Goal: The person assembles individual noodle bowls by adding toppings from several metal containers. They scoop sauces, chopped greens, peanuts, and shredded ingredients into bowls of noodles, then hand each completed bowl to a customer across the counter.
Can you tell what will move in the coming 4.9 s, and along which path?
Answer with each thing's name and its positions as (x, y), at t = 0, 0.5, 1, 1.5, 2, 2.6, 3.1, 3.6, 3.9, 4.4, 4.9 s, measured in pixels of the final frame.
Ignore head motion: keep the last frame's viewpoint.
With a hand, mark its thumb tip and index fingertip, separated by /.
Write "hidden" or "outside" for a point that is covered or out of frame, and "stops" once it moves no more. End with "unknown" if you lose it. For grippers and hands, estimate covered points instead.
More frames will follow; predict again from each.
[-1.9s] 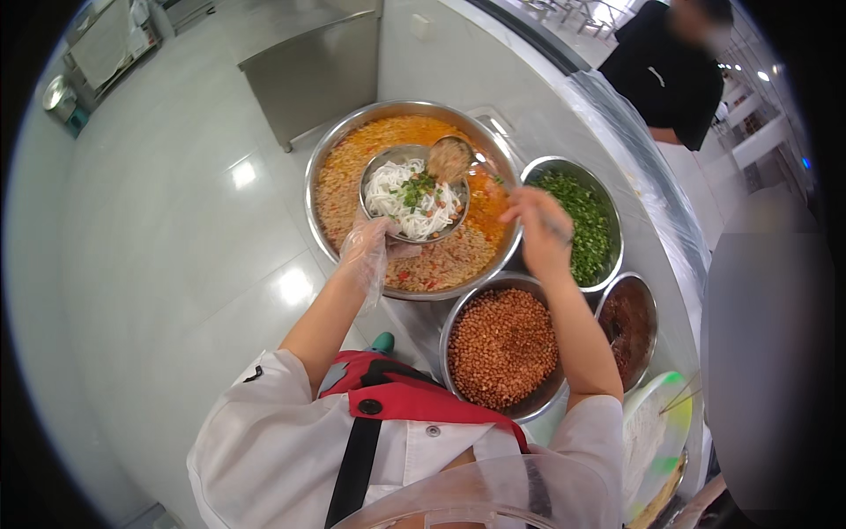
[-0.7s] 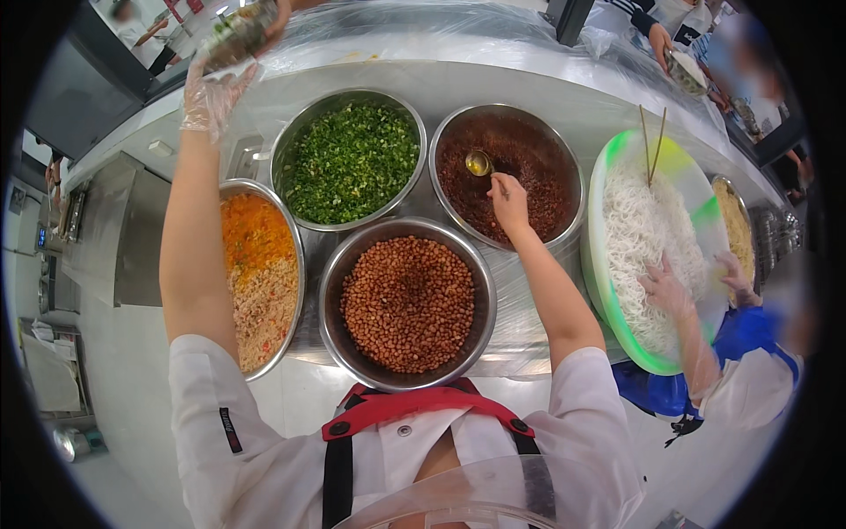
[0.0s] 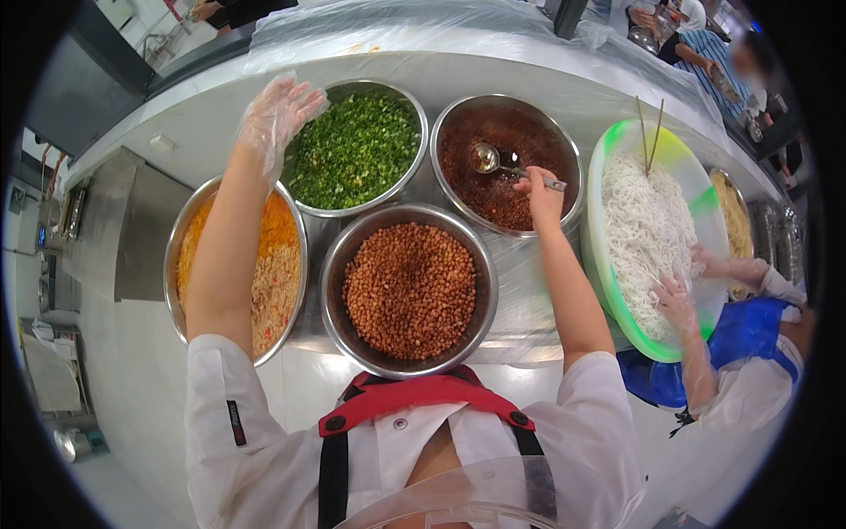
metal ladle: (506, 167) (430, 256) (431, 269) (454, 255) (438, 234) (515, 192) (516, 182) (398, 184) (351, 166) (356, 165) (256, 226)
steel bowl of white noodles: (674, 54) (674, 54) (674, 54) (306, 106) (394, 213) (425, 231) (423, 231) (377, 226) (306, 252) (239, 262) (232, 276)
left hand: (292, 80)/(296, 82) (316, 77)/(325, 84) (313, 62)/(321, 80) (302, 133)/(302, 118) (374, 252)/(362, 216) (405, 266)/(384, 229) (409, 266)/(388, 228) (371, 264)/(353, 230) (315, 292)/(300, 258) (270, 296)/(252, 269) (268, 295)/(249, 269)
right hand: (533, 170)/(527, 170) (448, 267)/(445, 262) (449, 271)/(444, 270) (485, 243)/(478, 246) (461, 276)/(450, 258) (519, 203)/(519, 199) (541, 179)/(535, 181) (455, 221)/(444, 217) (369, 166)/(366, 163) (371, 148)/(372, 151) (314, 250)/(304, 249)

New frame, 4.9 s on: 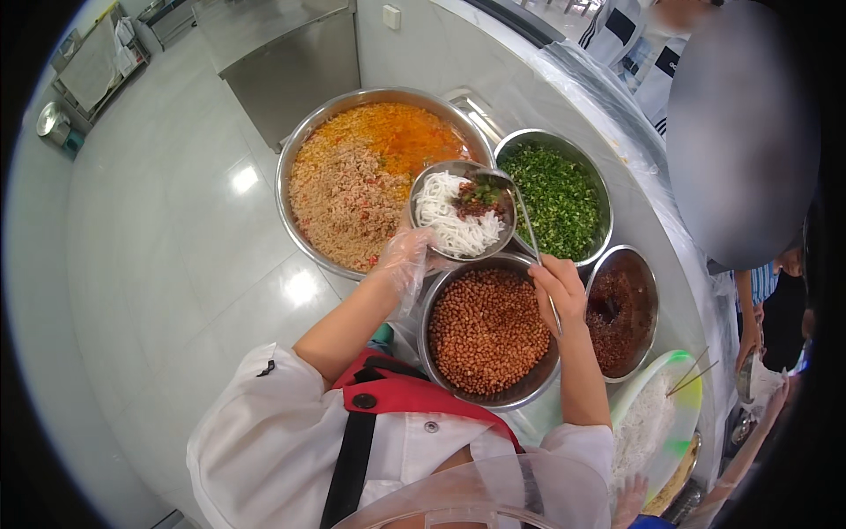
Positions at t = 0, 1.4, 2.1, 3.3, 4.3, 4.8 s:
metal ladle: (520, 205) (427, 157) (623, 255) (603, 313) (603, 326) (615, 333)
steel bowl of white noodles: (461, 212) (363, 183) (544, 135) outside hidden hidden
steel bowl of white noodles: (749, 410) (749, 410) (749, 410) hidden (723, 253) (612, 215)
left hand: (435, 243)/(425, 201) (354, 218)/(343, 187) (510, 140)/(518, 138) (621, 123)/(602, 124) (638, 167)/(638, 158) (550, 210)/(561, 187)
right hand: (546, 271)/(539, 262) (470, 183)/(461, 174) (648, 289)/(641, 282) (607, 326)/(604, 322) (614, 339)/(608, 336) (632, 356)/(626, 350)

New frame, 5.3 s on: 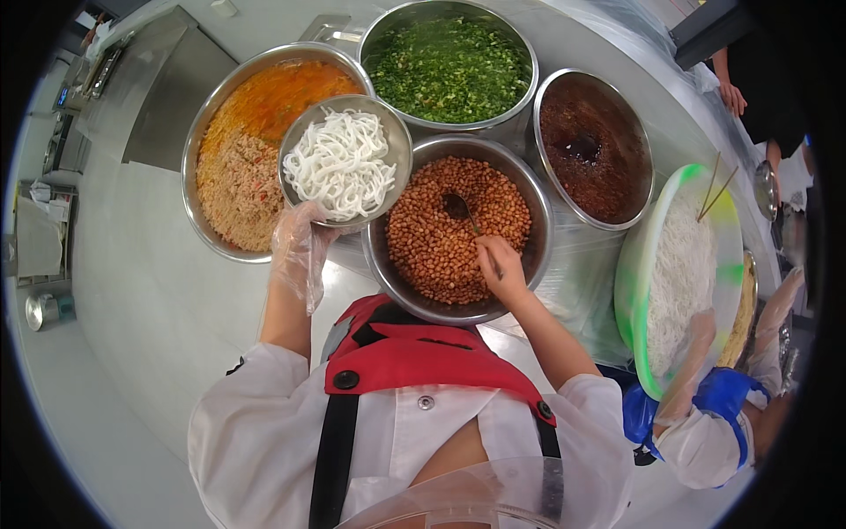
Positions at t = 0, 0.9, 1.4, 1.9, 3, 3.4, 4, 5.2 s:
metal ladle: (469, 225) (472, 186) (490, 70) (446, 100) (252, 104) (277, 129) (249, 132) (567, 140)
steel bowl of white noodles: (345, 160) (417, 166) (389, 131) (311, 133) (220, 205) (190, 243) (201, 168) hidden
left hand: (324, 209)/(328, 180) (390, 213)/(387, 171) (370, 181)/(370, 152) (306, 182)/(307, 156) (243, 240)/(235, 216) (211, 272)/(201, 252) (237, 193)/(236, 165) outside
right hand: (484, 243)/(484, 237) (502, 270)/(490, 251) (541, 116)/(530, 109) (456, 100)/(455, 100) (282, 101)/(278, 100) (274, 121)/(277, 124) (292, 165)/(265, 151) (568, 148)/(567, 144)

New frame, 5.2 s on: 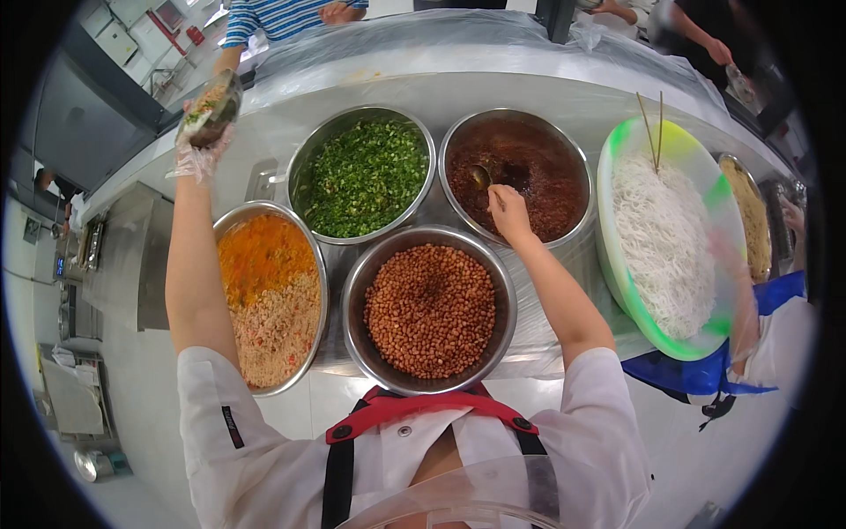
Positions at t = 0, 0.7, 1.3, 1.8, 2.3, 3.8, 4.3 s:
metal ladle: (488, 185) (517, 196) (426, 298) (453, 256) (343, 213) (234, 250) (273, 291)
steel bowl of white noodles: hidden (393, 39) (342, 119) (297, 211) (321, 248) (225, 318) (197, 371)
left hand: (194, 116)/(199, 100) (359, 69)/(359, 80) (341, 77)/(349, 67) (293, 249)/(295, 222) (319, 288)/(313, 257) (249, 343)/(238, 323) (225, 394)/(218, 378)
right hand: (492, 192)/(491, 189) (556, 200)/(547, 199) (443, 323)/(441, 315) (498, 253)/(489, 253) (390, 286)/(370, 278) (266, 252)/(258, 251) (273, 290)/(274, 290)

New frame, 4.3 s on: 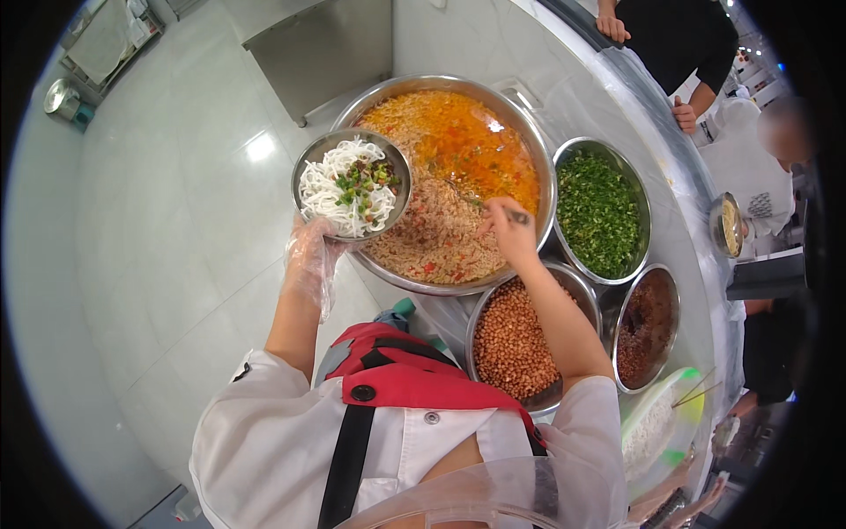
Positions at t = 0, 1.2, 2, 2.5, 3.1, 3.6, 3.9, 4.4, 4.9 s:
metal ladle: (486, 206) (654, 320) (635, 332) (623, 358) (552, 342) (635, 332) (631, 293) (587, 250) (626, 238)
steel bowl of white noodles: (350, 184) (630, 101) (670, 38) hidden hidden hidden hidden hidden hidden
steel bowl of yellow noodles: (726, 226) (726, 226) (726, 226) (681, 250) (580, 207) (561, 255) (566, 253) (533, 205) (540, 208)
left hand: (333, 228)/(329, 196) (596, 88)/(590, 78) (695, 200)/(670, 188) (678, 250)/(675, 249) (559, 228)/(566, 196) (529, 273)/(535, 228) (532, 270)/(538, 230) (495, 230)/(487, 189) (504, 232)/(496, 186)
right hand: (490, 208)/(486, 206) (663, 330)/(660, 326) (645, 348)/(640, 344) (639, 388)/(635, 380) (558, 356)/(555, 351) (639, 388)/(637, 378) (596, 363)/(605, 353) (588, 255)/(590, 251) (648, 249)/(641, 245)

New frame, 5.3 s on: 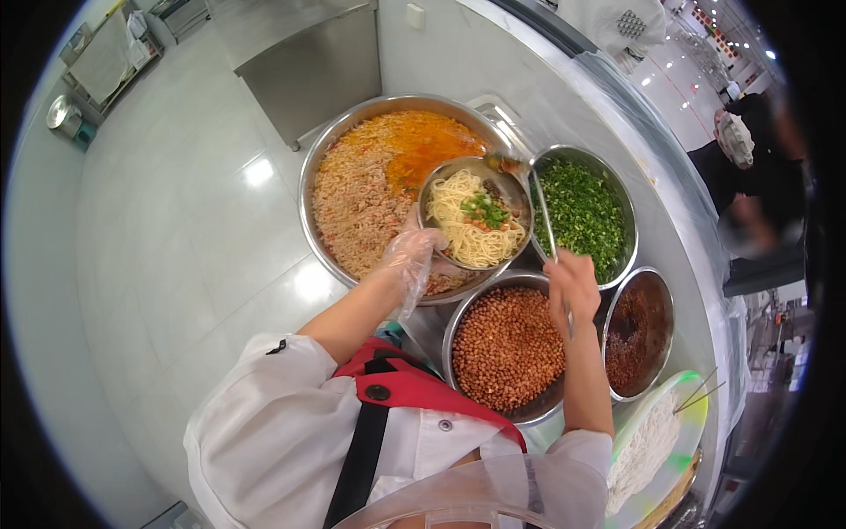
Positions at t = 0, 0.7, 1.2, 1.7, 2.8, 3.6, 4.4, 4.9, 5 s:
metal ladle: (539, 198) (436, 161) (465, 149) (641, 246) (620, 338) (582, 358) (559, 359) (592, 325) (598, 319)
steel bowl of yellow noodles: (476, 213) (293, 202) (377, 175) (545, 164) (617, 31) hidden hidden hidden hidden
steel bowl heaped with white noodles: (734, 139) (734, 139) (734, 139) (734, 139) (734, 139) (690, 284) (572, 260) (592, 300) (590, 299)
left hand: (443, 244)/(434, 202) (287, 250)/(278, 213) (362, 215)/(357, 180) (490, 178)/(502, 165) (648, 120)/(622, 128) (617, 198)/(615, 192) (480, 241)/(488, 210) (500, 284)/(514, 240) (503, 283)/(514, 242)
right hand: (551, 266)/(550, 259) (436, 153)/(431, 156) (501, 168)/(492, 165) (635, 292)/(638, 282) (622, 349)/(618, 346) (603, 382)/(596, 377) (579, 373)/(572, 369) (563, 381)/(573, 366) (567, 381)/(578, 365)

